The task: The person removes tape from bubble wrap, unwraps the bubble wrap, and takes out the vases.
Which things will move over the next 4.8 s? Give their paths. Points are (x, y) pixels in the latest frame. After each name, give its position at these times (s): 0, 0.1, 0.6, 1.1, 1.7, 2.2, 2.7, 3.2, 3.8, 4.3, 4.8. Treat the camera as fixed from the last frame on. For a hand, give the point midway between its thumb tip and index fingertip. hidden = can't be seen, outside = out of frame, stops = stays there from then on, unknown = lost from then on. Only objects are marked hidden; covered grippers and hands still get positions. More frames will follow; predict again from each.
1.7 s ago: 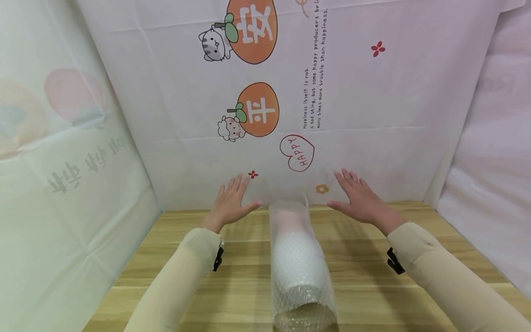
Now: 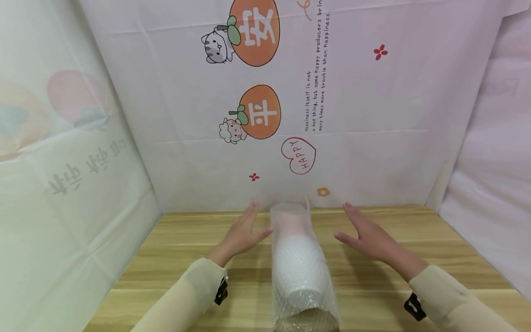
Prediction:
left hand: (270, 215) (270, 216) (273, 224) (276, 230) (280, 237) (285, 237) (287, 238) stops
right hand: (345, 219) (345, 221) (342, 228) (339, 238) (333, 250) (332, 257) (328, 260) stops

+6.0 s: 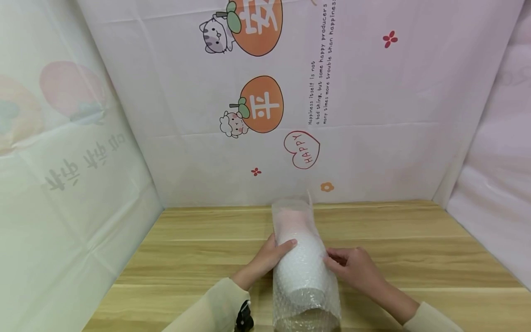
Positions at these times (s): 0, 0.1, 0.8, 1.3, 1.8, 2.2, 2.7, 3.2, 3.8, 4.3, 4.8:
right hand: (328, 256) (328, 256) (331, 255) (333, 254) (335, 247) (333, 237) (327, 233) (321, 232) stops

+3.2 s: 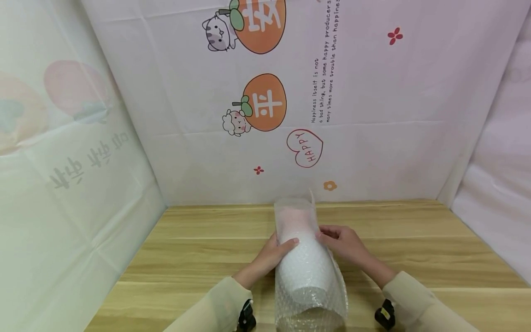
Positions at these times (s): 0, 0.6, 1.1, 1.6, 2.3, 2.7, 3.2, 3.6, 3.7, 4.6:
right hand: (324, 231) (323, 232) (323, 233) (324, 234) (324, 233) (326, 232) (326, 229) (327, 223) (327, 222) (320, 219)

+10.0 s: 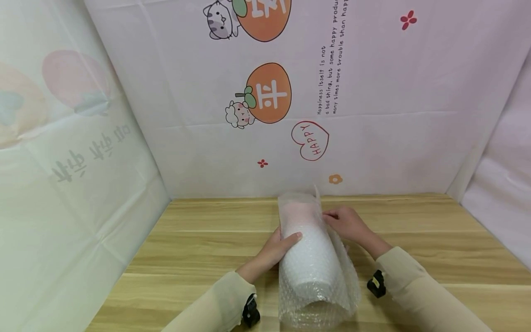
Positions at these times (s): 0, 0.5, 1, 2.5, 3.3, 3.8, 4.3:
right hand: (328, 216) (329, 209) (328, 202) (319, 203) (321, 203) (323, 206) (326, 207)

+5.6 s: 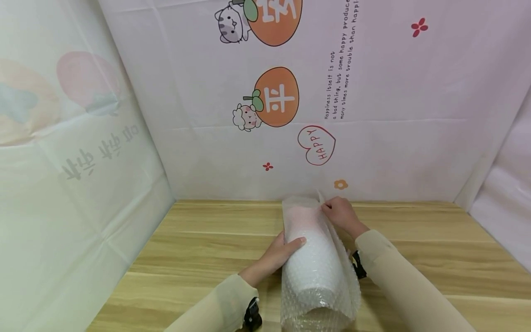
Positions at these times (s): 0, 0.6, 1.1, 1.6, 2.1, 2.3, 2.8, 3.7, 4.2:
right hand: (333, 211) (337, 209) (334, 213) (331, 216) (335, 221) (339, 220) (345, 225) (354, 235) (352, 242)

